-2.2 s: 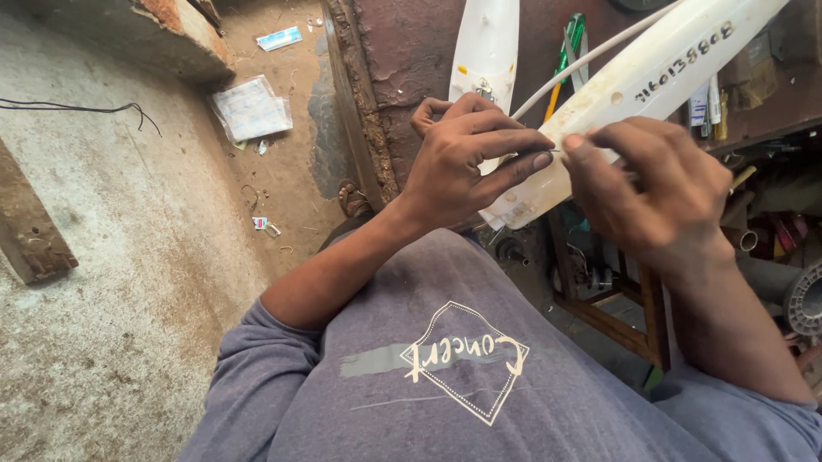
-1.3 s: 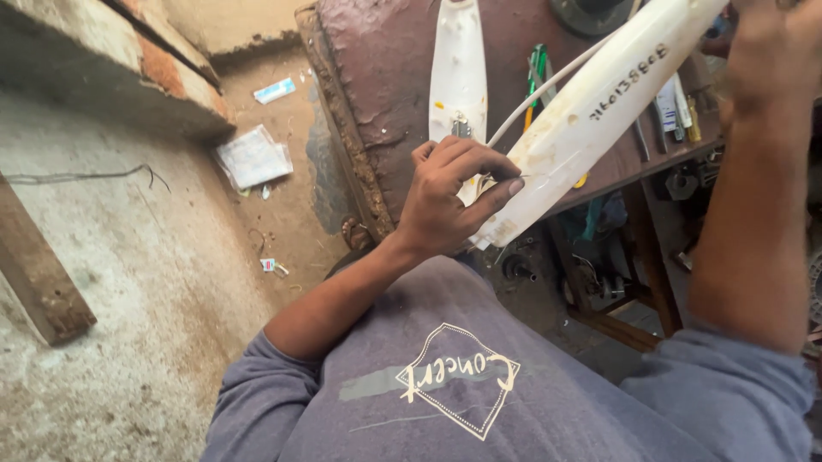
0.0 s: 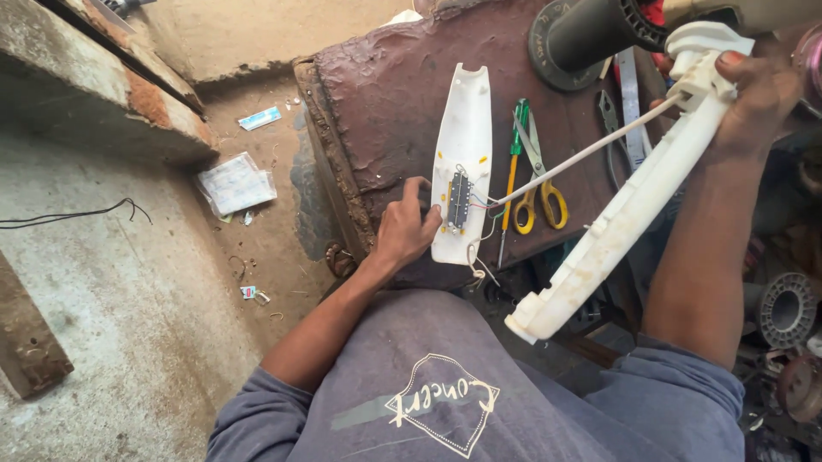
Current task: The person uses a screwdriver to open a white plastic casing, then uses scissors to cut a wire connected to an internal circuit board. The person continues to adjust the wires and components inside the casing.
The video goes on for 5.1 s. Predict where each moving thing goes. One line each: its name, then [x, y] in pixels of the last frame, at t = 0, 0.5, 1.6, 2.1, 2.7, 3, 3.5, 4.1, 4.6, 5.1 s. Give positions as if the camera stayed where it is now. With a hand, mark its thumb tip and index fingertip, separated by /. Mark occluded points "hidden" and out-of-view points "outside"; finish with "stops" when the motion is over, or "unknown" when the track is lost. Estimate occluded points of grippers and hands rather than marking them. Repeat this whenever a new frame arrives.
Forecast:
white casing half with circuit board: [462, 164] [472, 150] [492, 168] [494, 175] [474, 175] [475, 173] [461, 172] [464, 176] [471, 177] [488, 160]
white casing half with handwritten number: [632, 203] [648, 203] [559, 200] [552, 202] [544, 204] [550, 188] stops
left hand: [437, 209]/[423, 184] [436, 205]/[426, 181] [441, 212]/[438, 187] [448, 205]/[447, 176] [438, 196]/[427, 176] [444, 201]/[429, 176] [425, 194]/[417, 177] [416, 217]/[429, 196] [405, 193]/[414, 187] [473, 226]/[463, 202]
right hand: [729, 68]/[719, 35] [739, 79]/[729, 44] [601, 83]/[548, 68] unknown

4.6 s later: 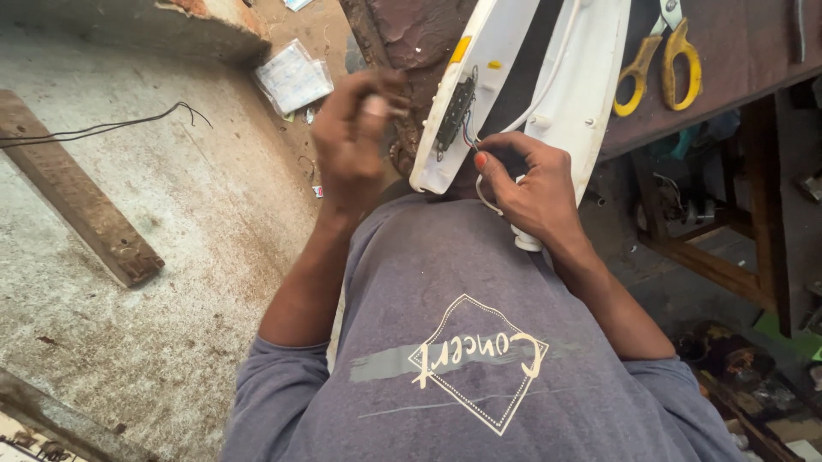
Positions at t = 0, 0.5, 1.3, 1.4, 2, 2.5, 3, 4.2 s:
white casing half with circuit board: [473, 77] [493, 50] [476, 69] [480, 70] [477, 68] [482, 81] [475, 87] [476, 87]
thin electrical wires: [474, 144] [477, 146] [454, 153] [452, 155] [489, 140] [473, 124] [461, 126] [468, 127]
left hand: [378, 105]/[392, 96] [465, 146]/[455, 113] [391, 133]/[389, 101] [428, 151]/[426, 124] [435, 147]/[419, 116] [424, 139]/[416, 115] stops
right hand: [478, 158]/[480, 149] [475, 161]/[473, 151] [461, 171]/[462, 158] [459, 171]/[460, 160] [531, 125]/[538, 121] [486, 150]/[489, 134] [480, 153]/[475, 138] [486, 144]/[490, 135]

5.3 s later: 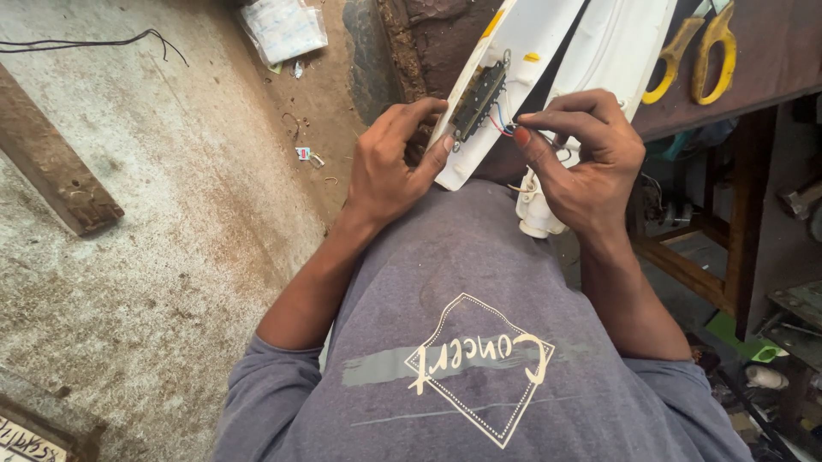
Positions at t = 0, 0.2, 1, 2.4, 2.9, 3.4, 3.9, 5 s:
thin electrical wires: [509, 130] [508, 134] [512, 137] [515, 148] [511, 151] [514, 148] [509, 132] [503, 130]
left hand: [448, 138]/[439, 103] [456, 138]/[444, 98] [505, 149]/[498, 137] [510, 158]/[502, 143] [508, 159]/[499, 144] [497, 159]/[500, 141] [488, 150]/[480, 122] [455, 108]/[448, 87]
right hand: [516, 136]/[528, 120] [511, 142]/[525, 126] [519, 133]/[529, 115] [527, 149]/[547, 137] [531, 154]/[539, 140] [505, 170]/[502, 125] [515, 140]/[524, 128] [499, 135]/[511, 133]

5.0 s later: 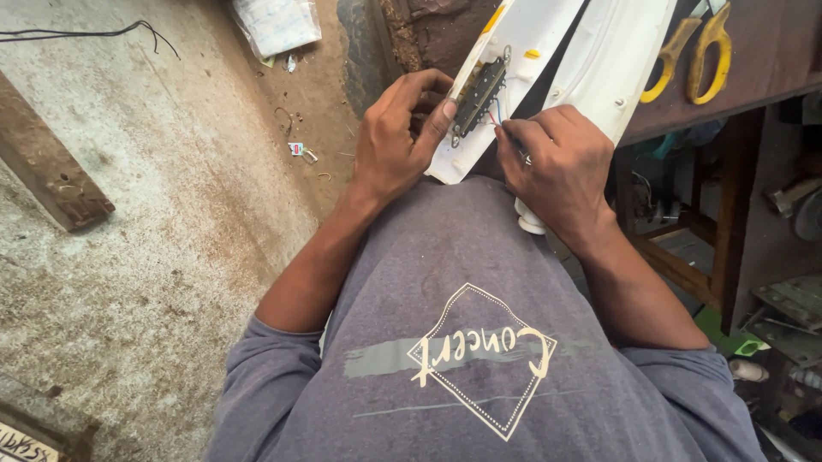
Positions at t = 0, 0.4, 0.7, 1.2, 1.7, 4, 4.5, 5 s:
white casing half with circuit board: [506, 64] [504, 65] [503, 64] [507, 66] [511, 69] [520, 76] stops
thin electrical wires: [502, 126] [499, 122] [495, 121] [496, 117] hidden [507, 147] [511, 144] [511, 141]
left hand: [453, 103]/[447, 82] [453, 104]/[446, 83] [454, 104]/[447, 83] [455, 106]/[449, 84] [469, 127]/[494, 74] [473, 141]/[478, 126] [478, 135]/[486, 118] [481, 133]/[488, 115]
right hand: [498, 131]/[510, 129] [497, 129]/[509, 127] [494, 132]/[505, 129] [497, 134]/[496, 118] [505, 122]/[498, 114] unknown

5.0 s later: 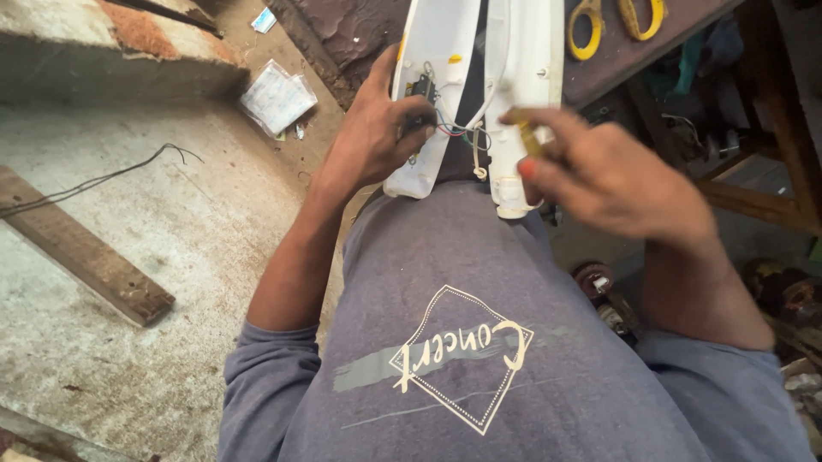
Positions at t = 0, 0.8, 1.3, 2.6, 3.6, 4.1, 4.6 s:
small translucent yellow screwdriver: [528, 135] [456, 174] [446, 168] [458, 164] [453, 164] [525, 149] [471, 127]
thin electrical wires: [459, 131] [460, 128] [460, 129] [461, 126] [456, 126] [456, 127] [441, 117]
right hand: [521, 166]/[511, 132] [456, 196]/[485, 198] [443, 191]/[471, 196] [456, 188]/[469, 176] [451, 187]/[467, 177] [529, 168]/[533, 139] [459, 137]/[474, 125]

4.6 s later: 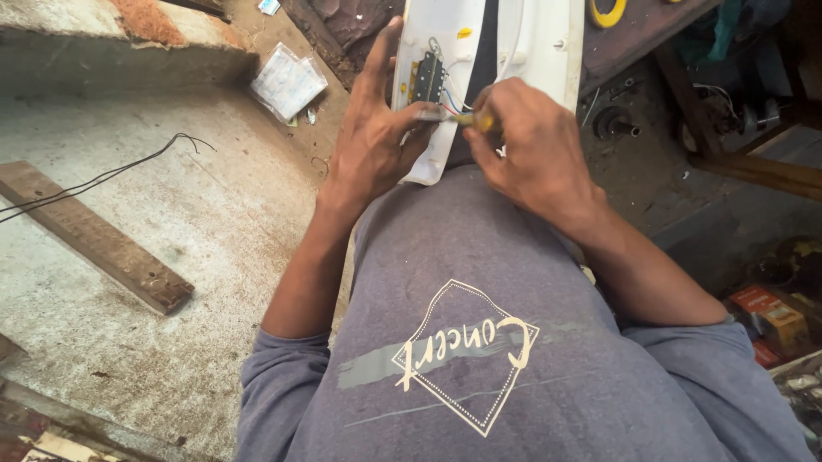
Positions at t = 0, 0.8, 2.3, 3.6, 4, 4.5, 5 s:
small translucent yellow screwdriver: [478, 119] [475, 136] [484, 112] [480, 93] [469, 92] [467, 86] [467, 98]
thin electrical wires: [447, 108] [450, 112] [448, 128] [458, 136] stops
left hand: [436, 123]/[441, 112] [439, 115]/[428, 121] [435, 124]/[432, 118] [439, 129]/[435, 125] [437, 131]/[434, 127] stops
right hand: [466, 130]/[481, 117] [440, 137]/[454, 126] [454, 148]/[468, 126] [487, 108]/[471, 85] [472, 104]/[461, 89] [486, 81]/[451, 82] [501, 82]/[456, 87]

